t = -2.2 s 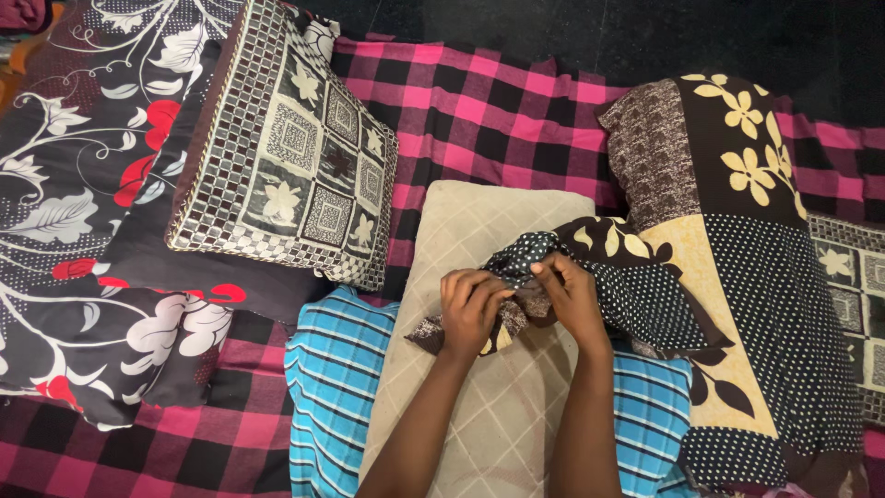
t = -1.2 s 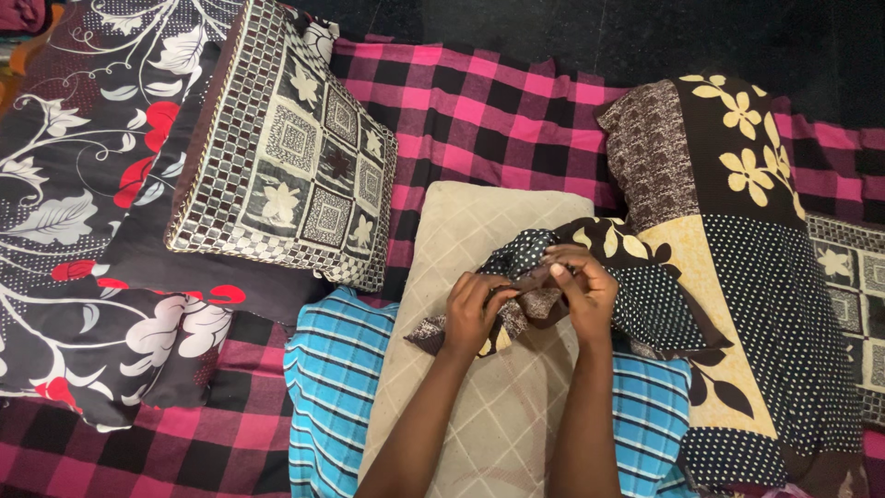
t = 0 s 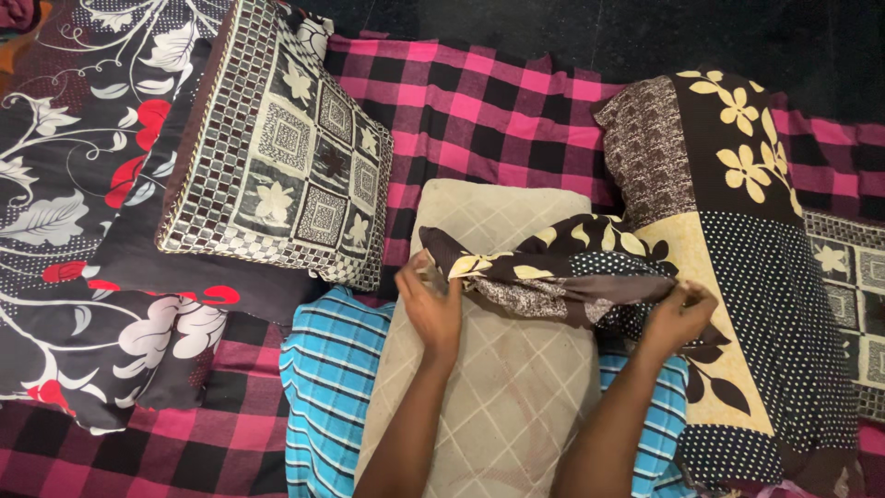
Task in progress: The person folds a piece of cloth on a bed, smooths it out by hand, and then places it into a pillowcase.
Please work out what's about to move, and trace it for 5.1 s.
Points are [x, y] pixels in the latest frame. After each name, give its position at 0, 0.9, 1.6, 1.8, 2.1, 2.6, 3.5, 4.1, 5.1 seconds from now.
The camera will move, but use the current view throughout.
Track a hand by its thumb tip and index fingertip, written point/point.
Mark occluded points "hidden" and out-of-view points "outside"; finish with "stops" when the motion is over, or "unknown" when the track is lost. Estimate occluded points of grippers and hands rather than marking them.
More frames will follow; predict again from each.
brown patchwork floral pillowcase: [574, 275] [596, 279] [591, 276] [586, 275] [585, 280] [584, 279] [584, 280] [584, 280] [554, 281]
left hand: [456, 275]/[422, 253] [480, 283]/[488, 273] [434, 261]/[445, 251] [433, 260]/[447, 243] [445, 266]/[465, 251] [442, 266]/[449, 254] [462, 277]/[475, 261] [456, 281]/[471, 265] [400, 265]/[406, 261]
right hand: [687, 281]/[693, 284] [528, 267]/[527, 257] [519, 294]/[519, 285] [515, 315]/[516, 306] [501, 274]/[507, 258] [499, 285]/[502, 274] [510, 276]/[507, 263] [500, 289]/[503, 265] [608, 294]/[617, 307]

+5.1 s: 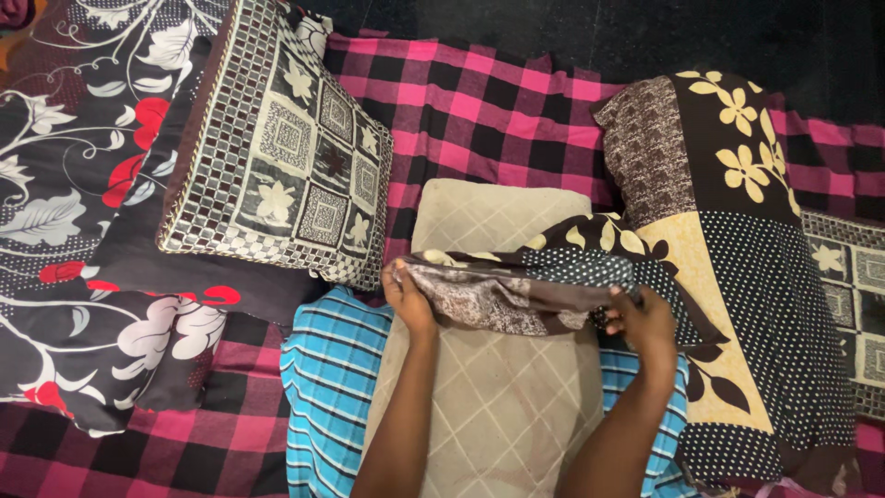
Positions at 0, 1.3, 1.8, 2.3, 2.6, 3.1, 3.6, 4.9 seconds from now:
brown patchwork floral pillowcase: [553, 279] [553, 288] [509, 272] [516, 272] [519, 273] [515, 294] [517, 290] [511, 315]
left hand: [400, 264]/[406, 260] [458, 295]/[453, 297] [454, 350]/[470, 351] [494, 279]/[489, 240] [465, 275]/[457, 262] [481, 315]/[443, 293] [470, 287]/[467, 257] [470, 294]/[470, 277]
right hand: [607, 293]/[616, 305] [673, 295]/[686, 284] [563, 238]/[578, 201] [554, 289]/[578, 280] [602, 278]/[595, 274] [539, 273]/[549, 261] [571, 263]/[572, 260] [576, 279]/[577, 272]

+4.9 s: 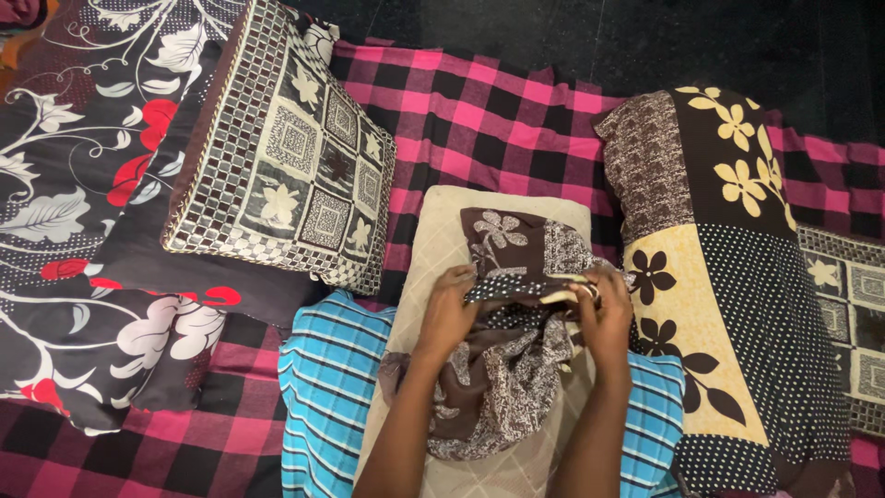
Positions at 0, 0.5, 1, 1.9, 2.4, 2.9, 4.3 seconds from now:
brown patchwork floral pillowcase: [512, 321] [507, 331] [507, 337] [496, 339] [497, 343] [502, 346] [512, 336]
left hand: [471, 300]/[471, 283] [494, 295]/[491, 273] [465, 294]/[475, 280] [461, 289]/[465, 272] [438, 278]/[458, 273] [483, 329]/[488, 310] [486, 272]/[445, 255]
right hand: [577, 287]/[578, 279] [579, 279]/[582, 270] [573, 284]/[585, 277] [522, 285]/[530, 260] [532, 276]/[524, 281] [565, 262]/[574, 269] [617, 266]/[602, 271]

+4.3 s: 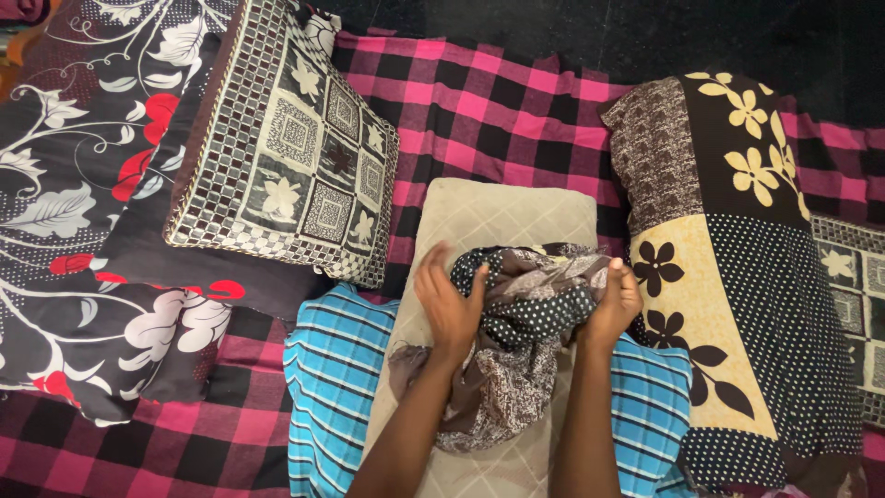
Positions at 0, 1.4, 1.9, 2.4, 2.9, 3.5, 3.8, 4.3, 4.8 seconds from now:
brown patchwork floral pillowcase: [512, 332] [504, 340] [504, 343] [503, 340] [502, 340] [493, 316] [492, 321] [538, 272] [515, 276]
left hand: [485, 268]/[444, 251] [527, 312]/[526, 295] [520, 307]/[521, 299] [482, 283]/[479, 282] [473, 278]/[463, 270] [362, 263]/[364, 264] [378, 263]/[377, 260] [326, 248]/[343, 259] [473, 296]/[458, 275]
right hand: [618, 262]/[603, 267] [549, 264]/[545, 265] [547, 262]/[544, 264] [526, 286]/[536, 273] [505, 292]/[519, 265] [617, 266]/[619, 264] [622, 270]/[632, 259] [710, 243]/[697, 227] [605, 253]/[613, 246]

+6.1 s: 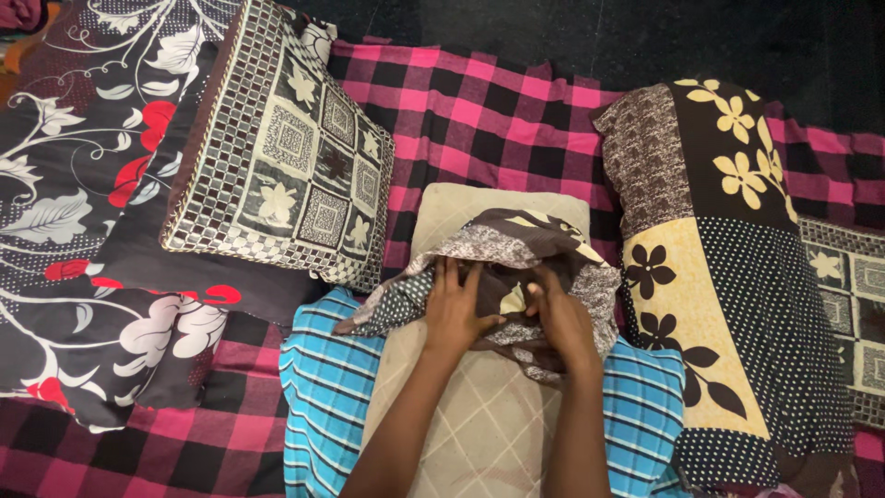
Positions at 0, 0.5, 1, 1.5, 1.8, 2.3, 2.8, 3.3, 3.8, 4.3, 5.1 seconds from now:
brown patchwork floral pillowcase: [505, 281] [498, 284] [508, 281] [507, 282] [506, 281] [510, 281] [502, 279] [508, 278] [581, 168] [515, 244] [549, 234]
left hand: [500, 319]/[481, 259] [491, 287]/[447, 219] [503, 301]/[500, 293] [494, 302]/[494, 290] [489, 301]/[493, 292] [506, 296]/[503, 272] [489, 285]/[496, 274] [508, 311]/[507, 282] [516, 218]/[511, 207] [536, 320]/[561, 295] [411, 202]/[406, 205]
right hand: [532, 291]/[538, 269] [523, 302]/[530, 291] [524, 311]/[522, 276] [536, 289]/[541, 283] [536, 284]/[540, 280] [567, 283]/[569, 280] [529, 306]/[568, 250] [550, 337]/[584, 276] [631, 197]/[676, 161] [557, 326]/[564, 286] [683, 316]/[691, 314]

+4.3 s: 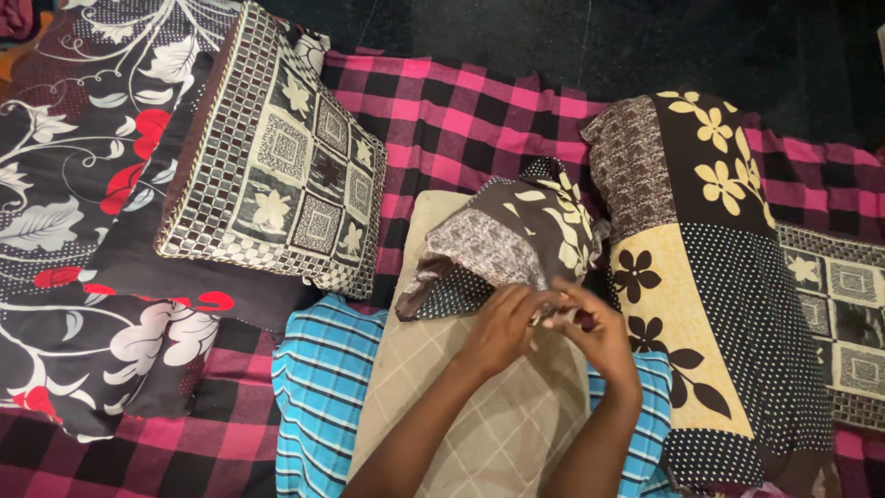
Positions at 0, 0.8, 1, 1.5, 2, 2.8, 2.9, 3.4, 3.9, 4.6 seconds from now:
brown patchwork floral pillowcase: [512, 246] [545, 236] [532, 243] [519, 242] [519, 238] [517, 238] [516, 239] [518, 236] [519, 236] [532, 263]
left hand: [533, 320]/[557, 295] [410, 206]/[405, 208] [514, 262]/[515, 240] [480, 301]/[479, 293] [481, 298]/[478, 296] [466, 298]/[474, 293] [466, 300]/[477, 286] [489, 313]/[477, 268] [527, 352]/[512, 290] [438, 232]/[403, 211]
right hand: [553, 327]/[560, 288] [675, 317]/[683, 315] [619, 310]/[628, 301] [545, 315]/[542, 307] [522, 303]/[517, 273] [502, 319]/[561, 287] [496, 333]/[540, 282] [529, 305]/[528, 293] [541, 310]/[536, 295] [623, 349]/[609, 339]

